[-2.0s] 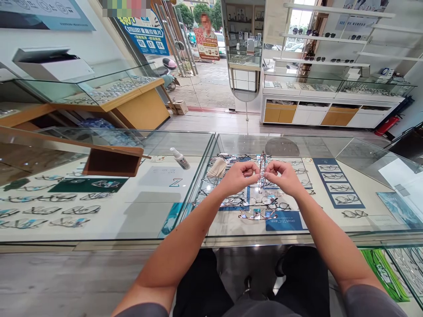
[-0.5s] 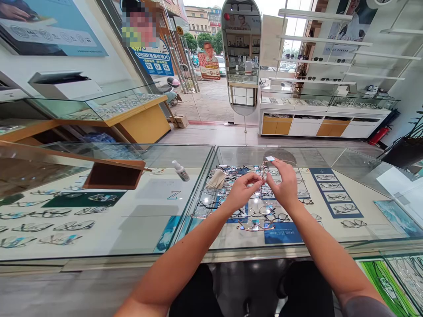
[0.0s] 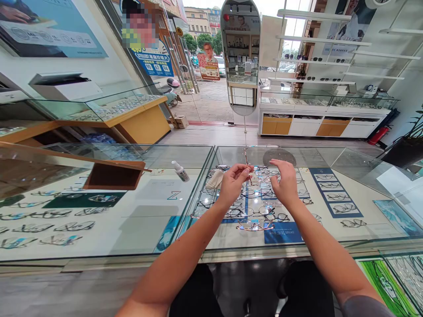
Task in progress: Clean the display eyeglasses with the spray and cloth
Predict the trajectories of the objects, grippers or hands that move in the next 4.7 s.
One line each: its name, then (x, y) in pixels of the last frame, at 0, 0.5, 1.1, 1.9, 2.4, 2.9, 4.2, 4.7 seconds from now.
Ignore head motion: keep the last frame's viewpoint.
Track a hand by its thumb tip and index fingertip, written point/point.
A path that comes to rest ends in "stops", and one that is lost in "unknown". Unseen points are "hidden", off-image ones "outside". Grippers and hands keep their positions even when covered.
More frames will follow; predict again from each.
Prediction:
thin metal-framed eyeglasses: (250, 167) (258, 168) (273, 161) (275, 159) (266, 164) (254, 177) (264, 167) (265, 166)
small white spray bottle: (181, 172) (181, 172) (178, 163) (176, 153) (225, 170) (239, 174) (186, 154) (186, 164)
left hand: (251, 168)/(249, 169) (257, 175)/(256, 176) (199, 151)/(196, 153) (192, 153)/(183, 152) (214, 151)/(228, 179) (245, 168)/(243, 178) (193, 158)/(192, 157) (196, 169)/(190, 162)
right hand: (275, 176)/(268, 162) (257, 184)/(254, 170) (268, 168)/(265, 166) (271, 165)/(268, 163) (266, 170)/(260, 169) (256, 180)/(251, 183) (268, 168)/(261, 170) (267, 168)/(261, 170)

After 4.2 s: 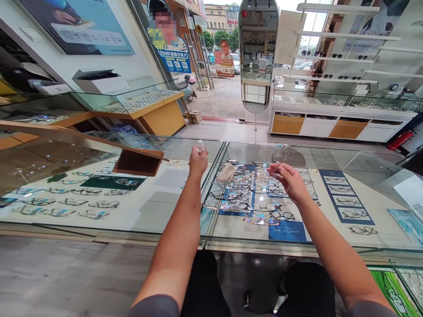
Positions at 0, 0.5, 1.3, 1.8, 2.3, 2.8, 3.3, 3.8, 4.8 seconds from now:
thin metal-framed eyeglasses: (274, 164) (274, 164) (276, 164) (279, 162) (276, 165) (276, 169) (276, 169) (276, 170) (273, 179)
small white spray bottle: (200, 147) (199, 156) (201, 159) stops
beige cleaning cloth: (226, 173) (226, 173) (227, 170) (246, 165) (258, 177) (259, 176) (266, 177) (269, 177) (266, 185)
left hand: (206, 152)/(205, 150) (207, 162)/(203, 155) (228, 167)/(222, 169) (242, 153)/(250, 158) (254, 165)/(261, 165) (258, 166)/(261, 171) (266, 171)/(272, 171) (262, 167)/(269, 174) (277, 187)/(272, 180)
right hand: (277, 166)/(270, 167) (276, 166)/(270, 168) (279, 163)/(272, 166) (284, 160)/(276, 162) (285, 162)/(277, 164) (280, 165)/(272, 168) (277, 165)/(271, 168) (279, 165)/(272, 168) (271, 171)/(261, 171)

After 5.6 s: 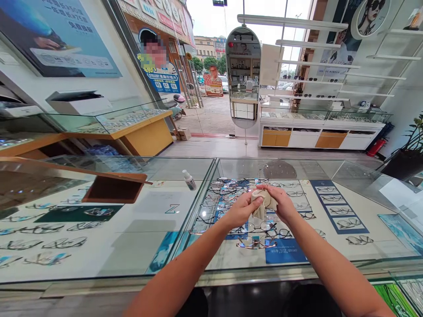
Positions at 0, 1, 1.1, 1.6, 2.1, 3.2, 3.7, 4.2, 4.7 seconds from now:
thin metal-framed eyeglasses: (263, 195) (274, 150) (271, 150) (271, 153) (273, 150) (262, 156) (258, 167) (261, 164) (262, 167)
beige cleaning cloth: (260, 203) (268, 165) (266, 170) (265, 167) (272, 168) (256, 151) (252, 153) (256, 150) (254, 153)
left hand: (266, 197)/(267, 203) (280, 153)/(273, 165) (277, 155)/(269, 170) (286, 171)/(276, 167) (277, 148)/(281, 165) (271, 152)/(262, 149) (251, 134)/(250, 159) (273, 152)/(264, 149) (251, 137)/(261, 158)
right hand: (266, 186)/(256, 188) (275, 145)/(258, 148) (272, 145)/(257, 151) (274, 146)/(267, 149) (278, 144)/(274, 151) (264, 157)/(263, 167) (254, 165)/(254, 175) (261, 161)/(263, 172) (260, 162)/(259, 172)

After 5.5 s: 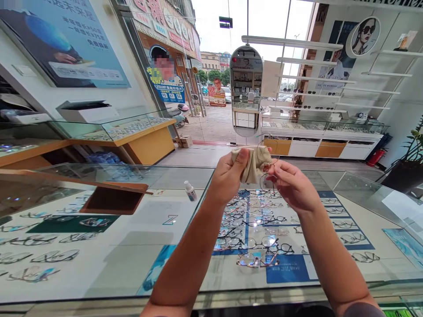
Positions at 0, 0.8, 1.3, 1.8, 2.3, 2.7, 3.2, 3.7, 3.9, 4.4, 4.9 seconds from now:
thin metal-framed eyeglasses: (266, 172) (273, 173) (270, 152) (268, 149) (270, 148) (268, 148) (270, 149) (272, 149) (272, 149) (272, 149) (268, 149)
beige cleaning cloth: (254, 163) (251, 169) (230, 167) (229, 164) (232, 165) (233, 168) stops
left hand: (250, 145)/(262, 155) (276, 179)/(272, 155) (262, 164)/(241, 145) (258, 157)/(242, 138) (260, 157)/(244, 140) (261, 157)/(244, 139) (262, 158)/(244, 140) (263, 157)/(246, 139) (263, 158)/(245, 138) (262, 157)/(244, 140) (262, 158)/(240, 141)
right hand: (271, 168)/(270, 174) (284, 171)/(285, 185) (285, 169)/(297, 143) (285, 165)/(296, 144) (290, 162)/(299, 143) (287, 162)/(294, 142) (287, 162)/(296, 142) (290, 162)/(301, 141) (290, 163)/(302, 141) (289, 162)/(303, 140) (288, 162)/(295, 139)

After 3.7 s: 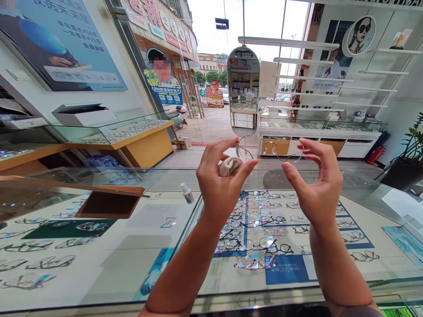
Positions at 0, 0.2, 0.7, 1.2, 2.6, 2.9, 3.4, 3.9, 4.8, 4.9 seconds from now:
thin metal-framed eyeglasses: (267, 149) (267, 149) (267, 149) (263, 149) (261, 149) (258, 149) (260, 147) (262, 150) stops
left hand: (258, 158)/(241, 139) (258, 158)/(239, 139) (257, 158)/(239, 140) (257, 158)/(235, 142) (255, 156)/(231, 139) (255, 157)/(224, 142) (254, 156)/(225, 140) (258, 159)/(231, 143) (261, 157)/(239, 147) (261, 159)/(236, 147)
right hand: (285, 162)/(295, 141) (285, 163)/(297, 140) (285, 162)/(298, 140) (284, 162)/(290, 139) (280, 164)/(291, 137) (284, 159)/(286, 135) (296, 154)/(290, 143) (298, 151)/(293, 148) stops

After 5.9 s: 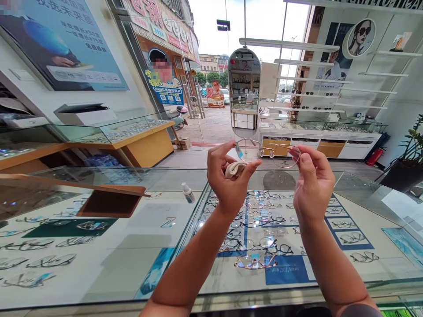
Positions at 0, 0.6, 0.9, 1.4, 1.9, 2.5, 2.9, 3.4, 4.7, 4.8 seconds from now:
thin metal-framed eyeglasses: (265, 152) (267, 153) (267, 153) (266, 154) (264, 154) (269, 176) (268, 177) (270, 163) (259, 236) (259, 237)
beige cleaning cloth: (235, 170) (237, 169) (237, 169) (234, 172) (230, 170) (247, 183) (247, 184) (254, 183) (224, 195) (225, 196)
left hand: (261, 158)/(235, 143) (263, 159)/(238, 142) (263, 158)/(238, 141) (265, 161)/(236, 143) (260, 161)/(232, 144) (262, 161)/(265, 167) (265, 162)/(258, 171) (266, 159)/(263, 165) (233, 191)/(233, 194) (234, 192)/(233, 194)
right hand: (302, 154)/(295, 148) (304, 154)/(294, 148) (303, 154)/(294, 147) (302, 154)/(299, 151) (298, 155)/(295, 152) (269, 176)/(260, 158) (272, 174)/(262, 163) (280, 167)/(272, 168) (258, 232)/(259, 236) (258, 231)/(260, 236)

